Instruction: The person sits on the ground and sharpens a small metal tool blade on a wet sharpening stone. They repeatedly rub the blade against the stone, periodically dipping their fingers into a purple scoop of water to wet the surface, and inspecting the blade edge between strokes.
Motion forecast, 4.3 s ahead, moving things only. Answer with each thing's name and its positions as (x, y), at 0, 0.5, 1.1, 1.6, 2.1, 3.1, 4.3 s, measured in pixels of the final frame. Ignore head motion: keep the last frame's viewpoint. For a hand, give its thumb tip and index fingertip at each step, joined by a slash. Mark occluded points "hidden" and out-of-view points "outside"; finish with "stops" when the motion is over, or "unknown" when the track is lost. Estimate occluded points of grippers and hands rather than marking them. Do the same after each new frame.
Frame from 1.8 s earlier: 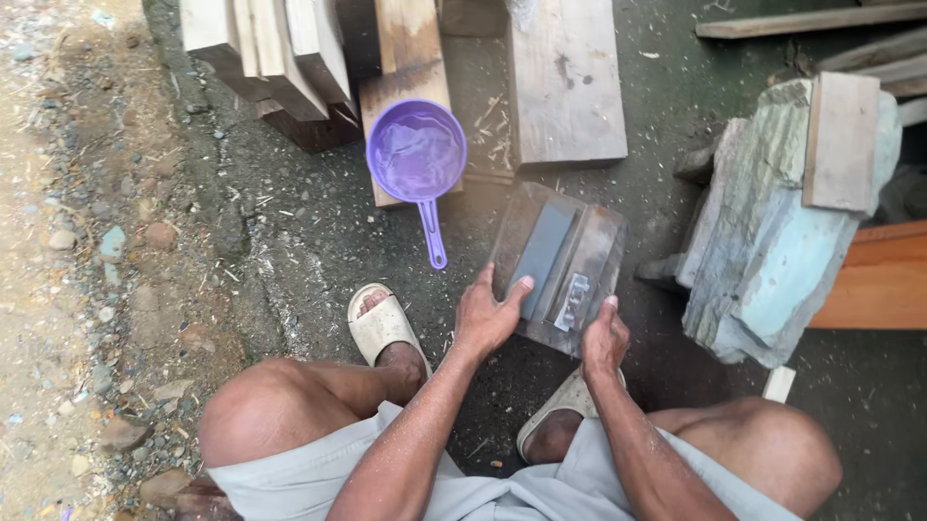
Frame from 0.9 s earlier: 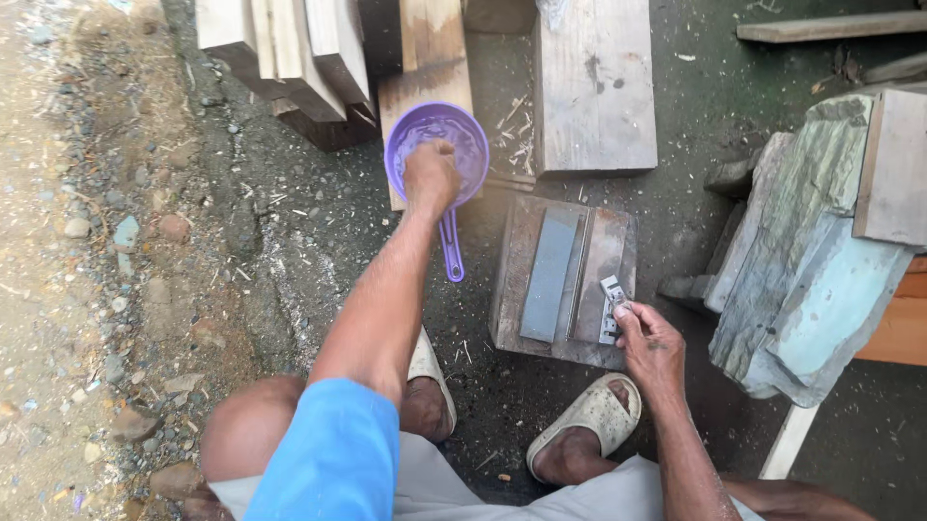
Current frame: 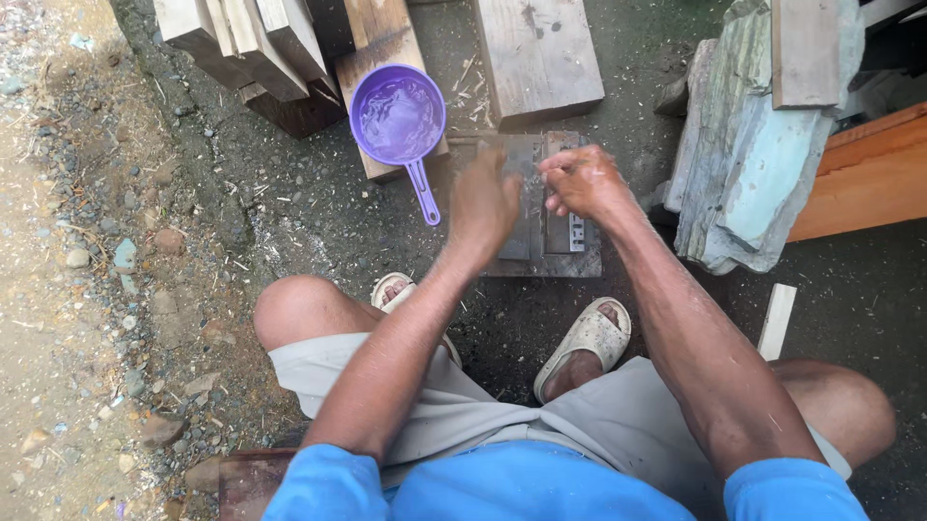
small slotted metal blade: (545, 171) (650, 171) (719, 185) (660, 216) (575, 192) (603, 233) (538, 226)
small slotted metal blade: (577, 232) (583, 188) (590, 140) (544, 73) stops
narrow dark brown slab: (562, 203) (563, 172) (578, 108) (533, 51) (542, 63) stops
left hand: (518, 182)/(504, 156) (587, 225)/(547, 175) (581, 161)/(561, 117) (546, 101)/(522, 74) (544, 259)/(499, 226) (410, 117)/(414, 119) (521, 205)/(522, 202)
right hand: (554, 178)/(546, 174) (658, 165)/(648, 162) (711, 195)/(714, 174) (659, 233)/(661, 203) (586, 202)/(581, 191) (608, 250)/(608, 247) (548, 235)/(550, 230)

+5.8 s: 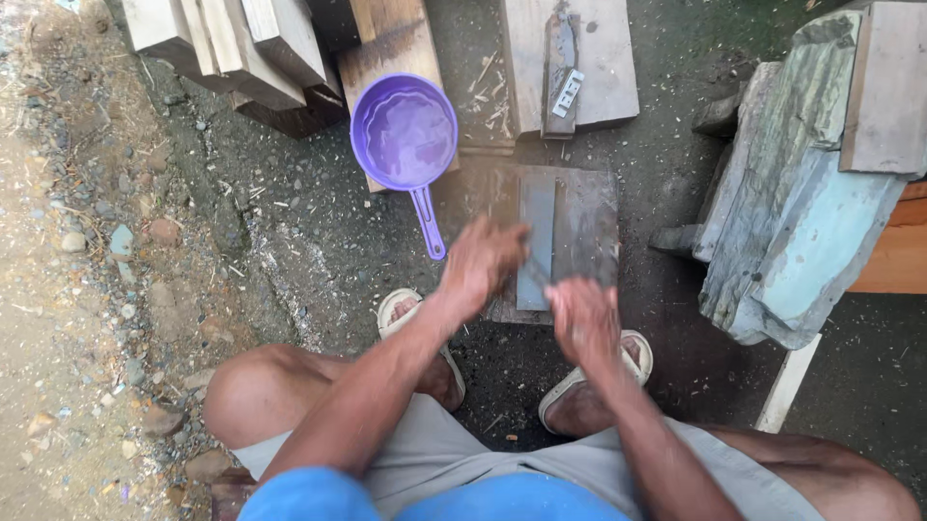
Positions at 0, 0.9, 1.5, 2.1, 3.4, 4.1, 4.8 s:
small slotted metal blade: (535, 272) (542, 275) (555, 251) (556, 193) (545, 262) (545, 282) (543, 230)
left hand: (528, 242)/(532, 236) (524, 248)/(526, 253) (542, 236)/(547, 230) (539, 181)/(540, 173) (529, 241)/(538, 234) (523, 250)/(539, 240) (521, 217)/(523, 216)
right hand: (553, 276)/(559, 293) (561, 286)/(562, 293) (567, 271)/(571, 275) (568, 215)/(574, 222) (564, 280)/(569, 288) (556, 286)/(555, 285) (562, 260)/(559, 259)

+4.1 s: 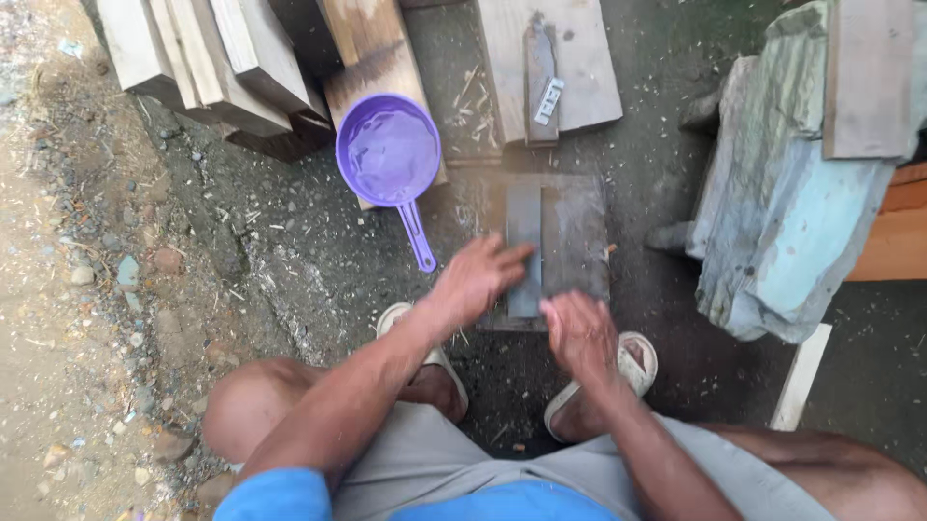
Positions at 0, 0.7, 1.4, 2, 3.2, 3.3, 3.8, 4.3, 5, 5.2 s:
small slotted metal blade: (535, 288) (529, 236) (533, 211) (532, 238) (534, 204) (536, 253) (599, 205) (583, 254) (541, 263) (534, 260)
left hand: (510, 257)/(525, 246) (507, 225)/(509, 223) (509, 210)/(516, 207) (514, 220)/(519, 222) (518, 202)/(517, 207) (520, 219)/(525, 226) (464, 136)/(462, 115) (420, 155)/(421, 156) (513, 231)/(528, 227) (506, 243)/(507, 239)
right hand: (546, 291)/(545, 290) (548, 264)/(547, 264) (546, 237)/(558, 247) (546, 256)/(553, 260) (546, 234)/(559, 244) (547, 258)/(557, 265) (604, 228)/(593, 236) (591, 270)/(582, 272) (549, 270)/(550, 277) (551, 279)/(559, 282)

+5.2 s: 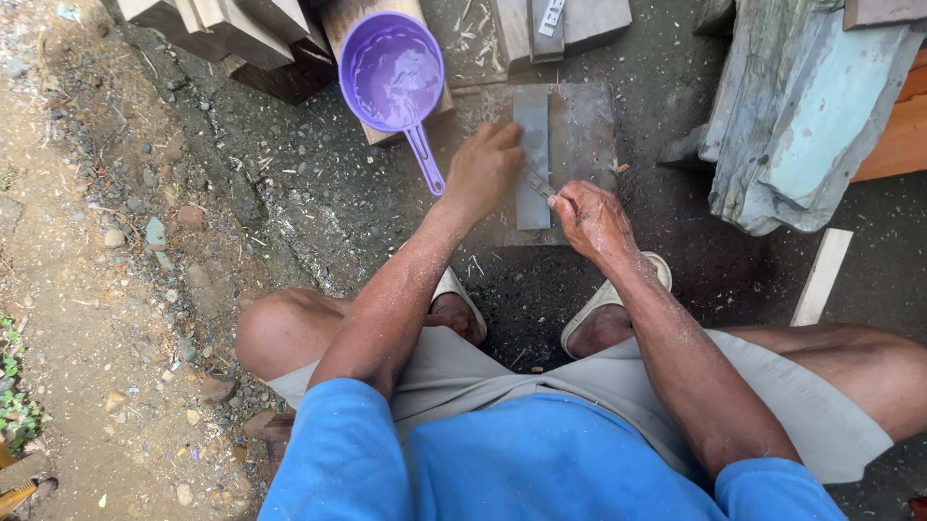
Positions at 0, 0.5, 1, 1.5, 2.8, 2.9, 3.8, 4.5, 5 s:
small slotted metal blade: (539, 184) (537, 134) (534, 123) (540, 174) (537, 200) (534, 192) (537, 156) (547, 161) (486, 157)
left hand: (511, 168)/(511, 165) (507, 139)/(513, 130) (509, 123)/(512, 116) (517, 145)/(525, 132) (516, 162)/(516, 164) (509, 161)/(511, 160) (511, 148)/(513, 149) (517, 152)/(505, 136) (465, 174)/(488, 148)
right hand: (557, 202)/(566, 206) (552, 165)/(558, 171) (551, 159)/(556, 169) (553, 182)/(554, 189) (548, 205)/(560, 217) (542, 193)/(554, 199) (551, 175)/(565, 189) (568, 207)/(573, 161) (499, 183)/(496, 154)

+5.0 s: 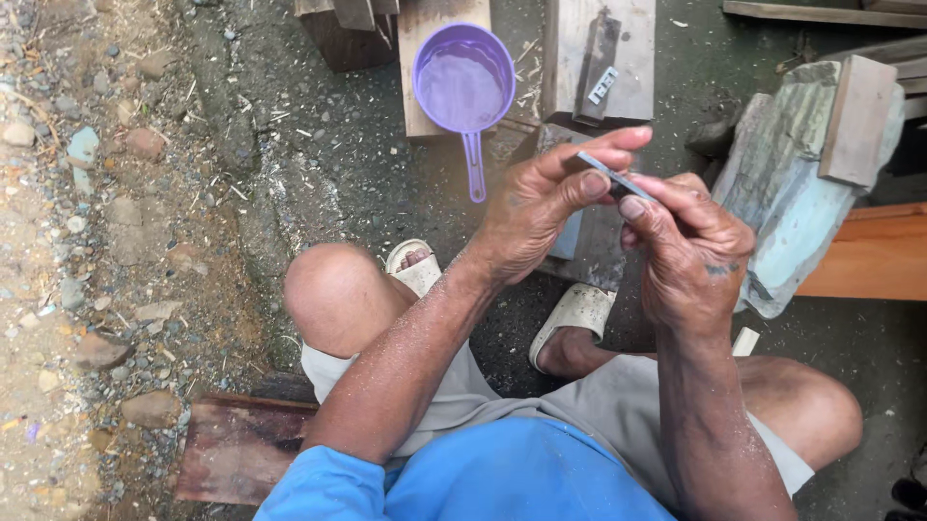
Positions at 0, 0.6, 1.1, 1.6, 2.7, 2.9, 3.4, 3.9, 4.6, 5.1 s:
small slotted metal blade: (616, 178) hidden hidden (673, 162) hidden hidden (622, 204) (684, 215) (573, 237) (548, 208)
left hand: (590, 186)/(611, 172) (410, 3)/outside outside (653, 175)/(658, 154) (597, 205)/(581, 180) (584, 194)/(589, 175) (594, 186)/(604, 178) (650, 188)/(666, 190) (544, 224)/(553, 241) (527, 226)/(515, 209)
right hand: (623, 203)/(631, 177) (453, 89)/(458, 98) (484, 80)/(477, 71) (705, 157)/(708, 138) (590, 228)/(599, 209) (634, 227)/(647, 204) (645, 238)/(645, 222) (707, 260)/(711, 239) (598, 263)/(603, 253) (574, 223)/(571, 218)

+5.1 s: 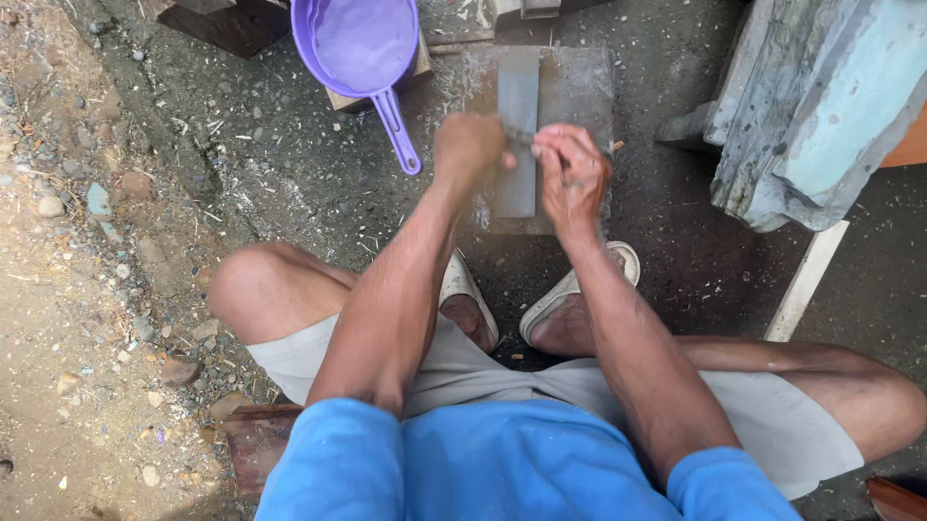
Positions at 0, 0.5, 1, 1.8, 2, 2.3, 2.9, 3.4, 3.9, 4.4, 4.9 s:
small slotted metal blade: (520, 136) (520, 97) (513, 76) (514, 132) (512, 131) (513, 105) (518, 129) (513, 185) (520, 212) (517, 194) (365, 42)
left hand: (507, 162)/(491, 145) (505, 134)/(492, 137) (501, 121)/(484, 112) (498, 137)/(495, 158) (493, 136)/(488, 159) (494, 108)/(489, 124) (493, 130)/(492, 145) (498, 163)/(493, 182) (504, 172)/(501, 181) (501, 171)/(500, 197) (360, 43)/(345, 43)
right hand: (548, 150)/(543, 145) (548, 124)/(540, 129) (535, 103)/(532, 101) (542, 138)/(535, 137) (540, 141)/(534, 144) (539, 118)/(533, 115) (543, 137)/(541, 134) (543, 171)/(533, 172) (544, 185)/(539, 183) (538, 180)/(529, 179) (610, 202)/(606, 194)

